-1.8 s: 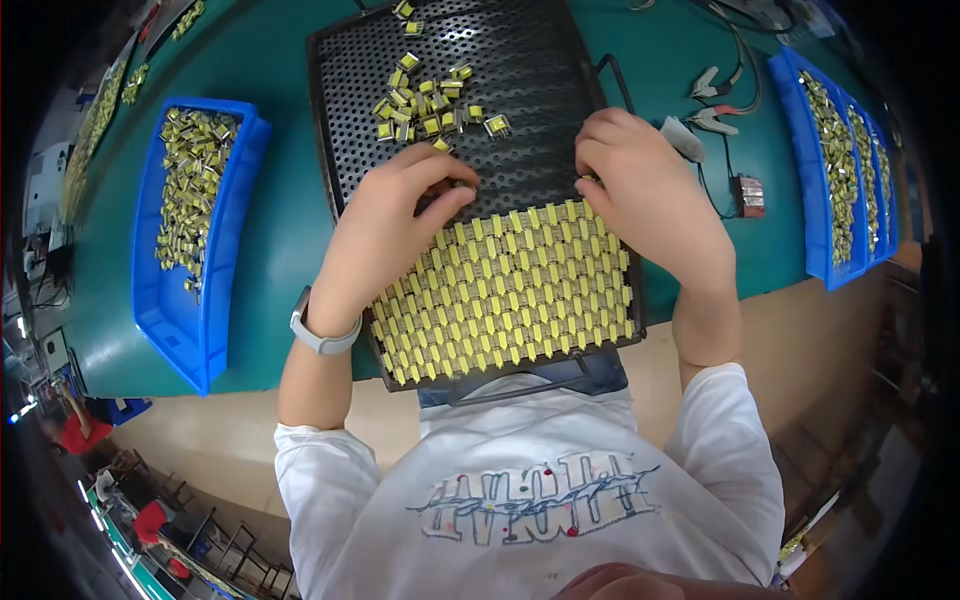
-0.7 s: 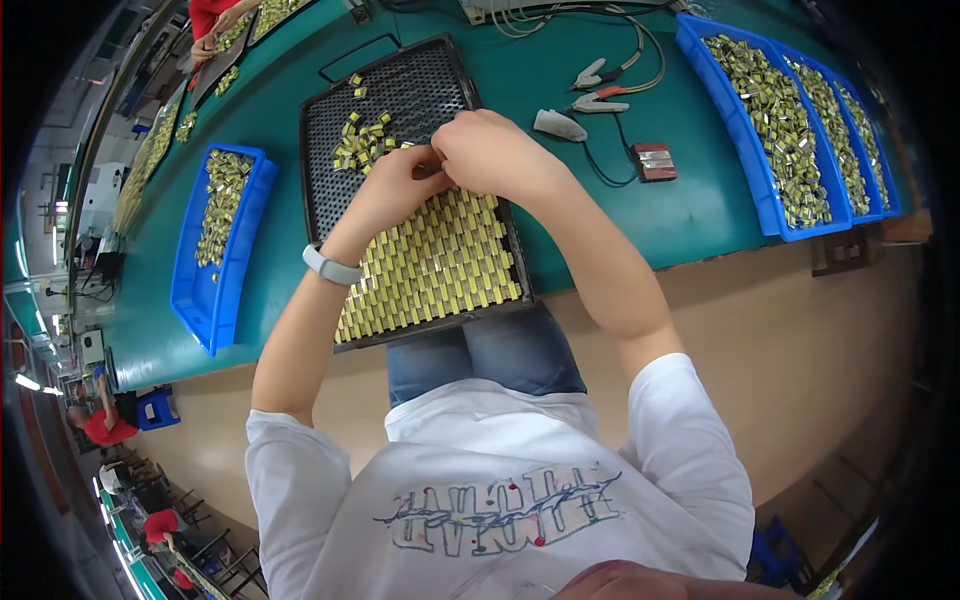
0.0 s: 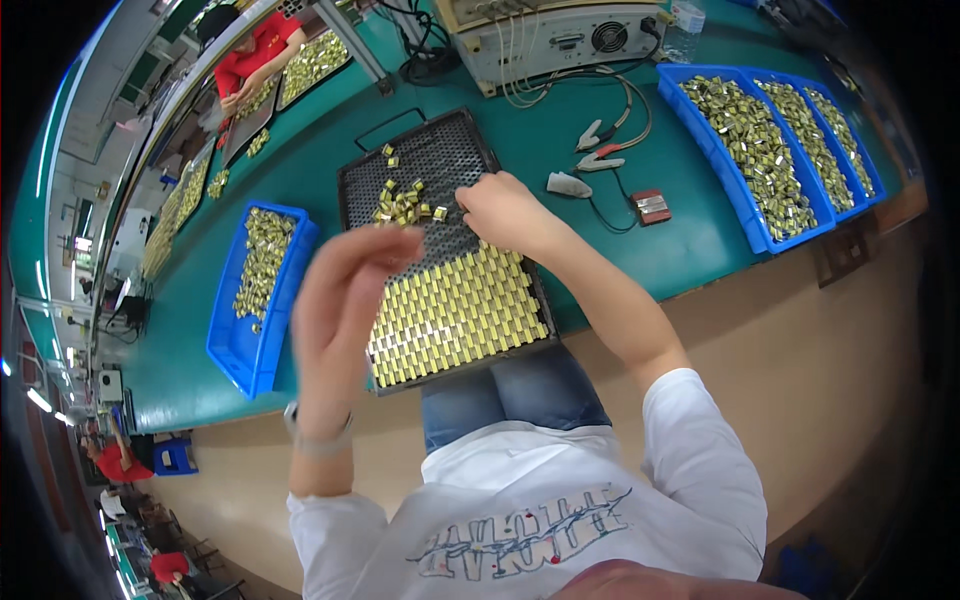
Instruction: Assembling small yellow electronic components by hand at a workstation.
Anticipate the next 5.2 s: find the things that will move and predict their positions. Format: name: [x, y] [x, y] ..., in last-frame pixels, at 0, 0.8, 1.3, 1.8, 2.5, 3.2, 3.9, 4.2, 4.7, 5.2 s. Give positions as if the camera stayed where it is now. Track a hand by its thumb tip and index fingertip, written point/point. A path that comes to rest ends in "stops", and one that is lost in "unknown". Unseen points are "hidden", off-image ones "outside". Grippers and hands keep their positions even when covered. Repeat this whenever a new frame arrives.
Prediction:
small yellow transformer: [439, 213] [439, 213] [439, 213] [439, 213] [428, 227] [412, 240] [412, 251] stops
right hand: [467, 216]/[468, 211] [469, 221]/[471, 211] [476, 221]/[477, 207] [454, 233]/[452, 207] [439, 231]/[423, 220] [412, 236]/[403, 234] [409, 244]/[407, 246] stops

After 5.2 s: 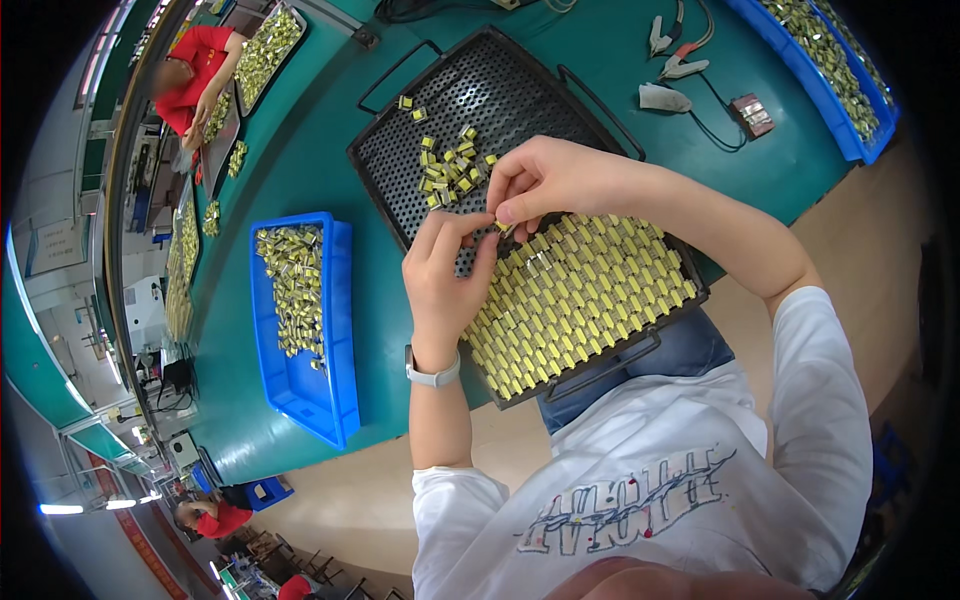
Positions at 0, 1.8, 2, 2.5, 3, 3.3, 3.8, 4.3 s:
small yellow transformer: [502, 225] [554, 166] [564, 172] [566, 194] [568, 199] [570, 202] [565, 197] [561, 199]
right hand: [497, 219]/[497, 219] [556, 190]/[538, 181] [569, 182]/[561, 174] [562, 182]/[561, 182] [562, 194]/[554, 200] [559, 192]/[558, 191] [557, 190]/[564, 186] [568, 190]/[554, 186]

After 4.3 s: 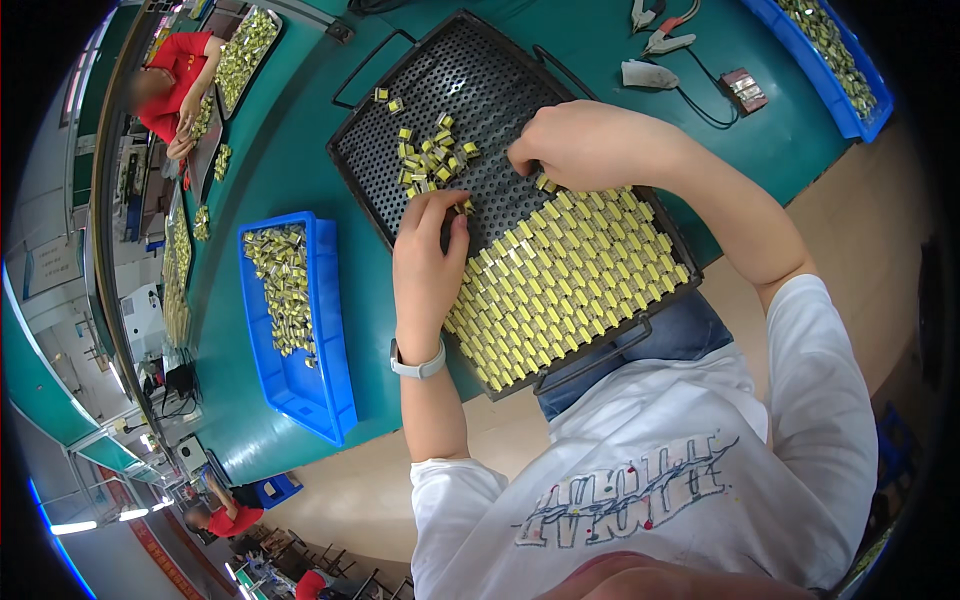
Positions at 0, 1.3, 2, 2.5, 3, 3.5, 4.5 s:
small yellow transformer: [465, 206] [466, 207] [468, 210] [469, 213] [465, 220] [464, 226] [482, 236]
right hand: [552, 174]/[538, 170] [552, 183]/[558, 172] [549, 188]/[558, 177] [539, 185]/[559, 173] [493, 225]/[480, 202] [490, 231]/[477, 209] [504, 240]/[488, 219]

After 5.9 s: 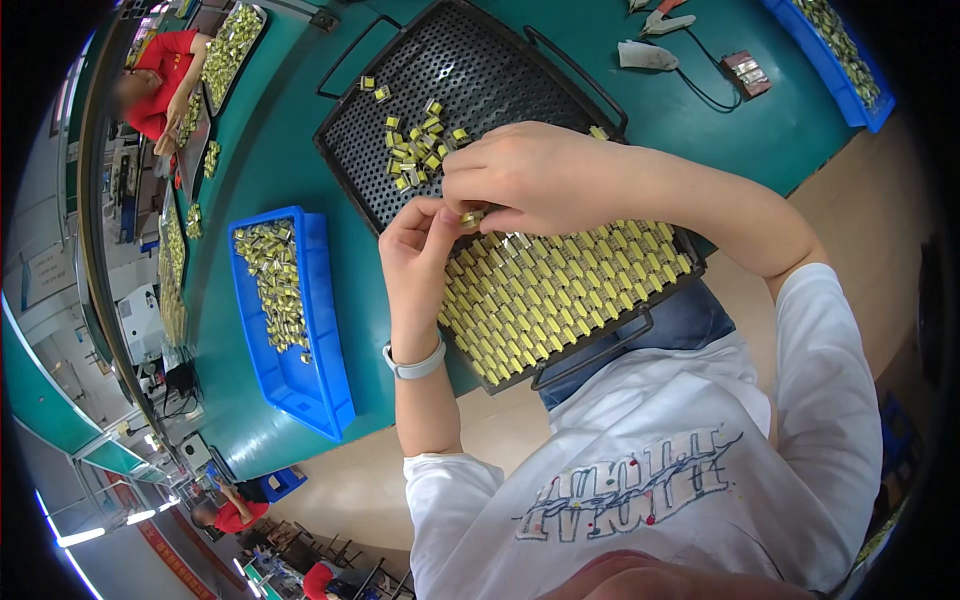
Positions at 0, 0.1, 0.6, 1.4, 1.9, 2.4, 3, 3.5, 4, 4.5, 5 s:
small yellow transformer: [470, 219] [467, 217] [464, 213] [462, 221] [469, 213] [529, 173] hidden hidden hidden hidden hidden
left hand: [451, 207]/[462, 208] [446, 205]/[461, 204] [453, 213]/[457, 193] [450, 212]/[456, 198] [458, 215]/[441, 173] [502, 227]/[490, 185] [416, 201]/[396, 173] [433, 202]/[416, 174] [453, 210]/[434, 176] [460, 212]/[454, 177] unknown
right hand: [488, 227]/[470, 206] [486, 226]/[466, 203] [482, 220]/[467, 195] [480, 222]/[463, 204] [488, 226]/[474, 203] [533, 182]/[524, 164] [537, 176]/[536, 172] [534, 169]/[539, 165] [496, 159]/[447, 137] [534, 166]/[534, 152] [531, 169]/[531, 169]

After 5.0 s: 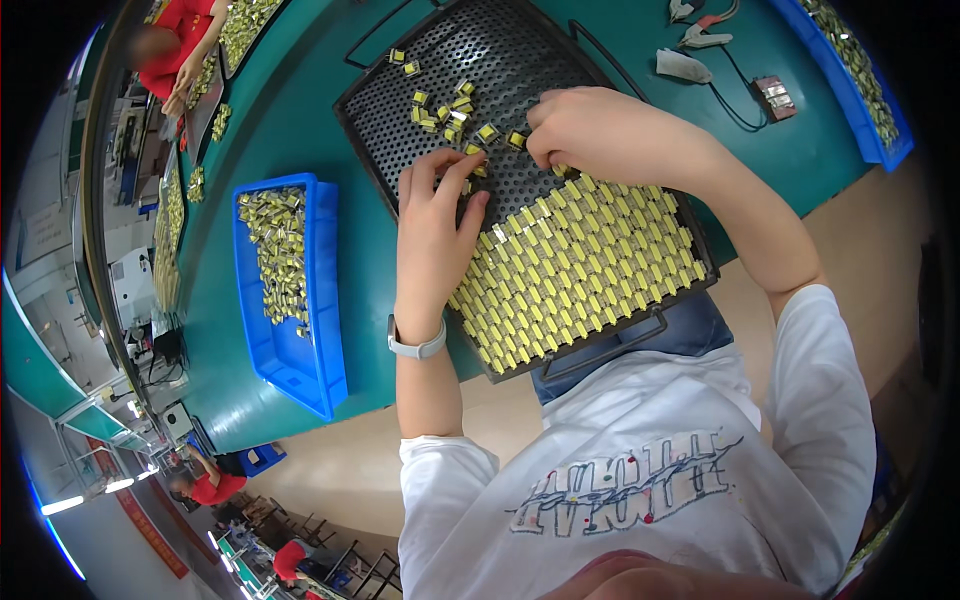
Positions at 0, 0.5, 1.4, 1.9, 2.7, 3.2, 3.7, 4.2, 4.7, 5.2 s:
small yellow transformer: [516, 139] [516, 139] [522, 149] [497, 175] [494, 191] [500, 200] [501, 204] [503, 192] hidden hidden
right hand: [556, 161]/[556, 161] [567, 167]/[566, 169] [533, 152]/[515, 140] [515, 184]/[504, 167] [512, 205]/[495, 184] [516, 214]/[503, 189] [517, 219]/[510, 190] [518, 206]/[517, 180] [539, 149]/[549, 133] [544, 152]/[544, 150]

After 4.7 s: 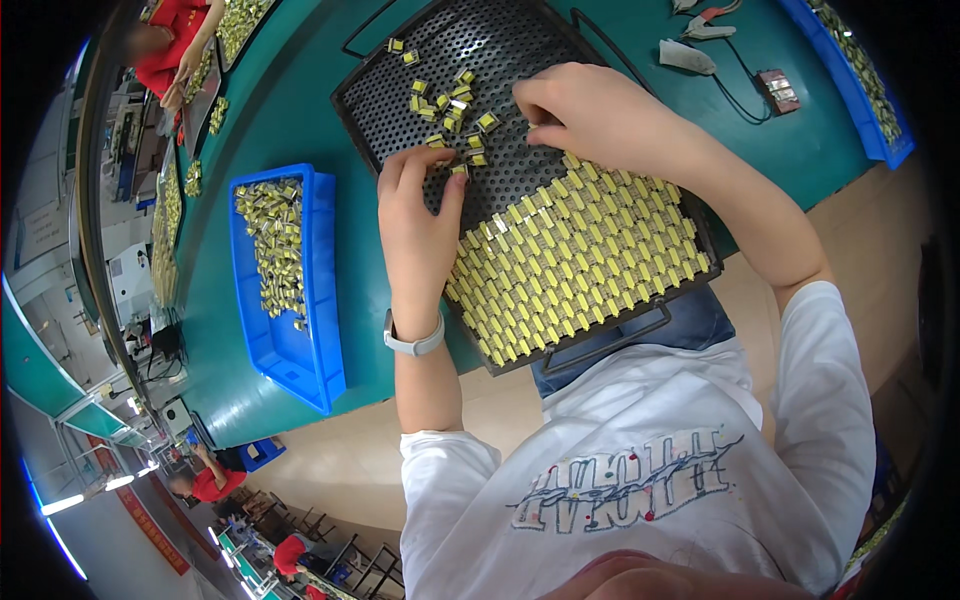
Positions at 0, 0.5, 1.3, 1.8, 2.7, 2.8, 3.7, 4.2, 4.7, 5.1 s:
small yellow transformer: [478, 159] [478, 159] [486, 168] [497, 170] [496, 183] [496, 183] [485, 165] [485, 174] stops
left hand: [459, 178]/[450, 159] [444, 176]/[437, 164] [482, 188]/[477, 164] [485, 184]/[477, 161] [482, 185]/[470, 178] [481, 185]/[471, 178] [491, 184]/[471, 178] [466, 180]/[457, 166] [465, 181]/[459, 169] [475, 189]/[461, 169]
right hand: [541, 137]/[551, 122] [546, 141]/[546, 139] [553, 160]/[561, 154] [517, 174]/[506, 153] [507, 186]/[502, 172] [507, 186]/[503, 172] [501, 169]/[494, 151] [501, 176]/[491, 159] stops

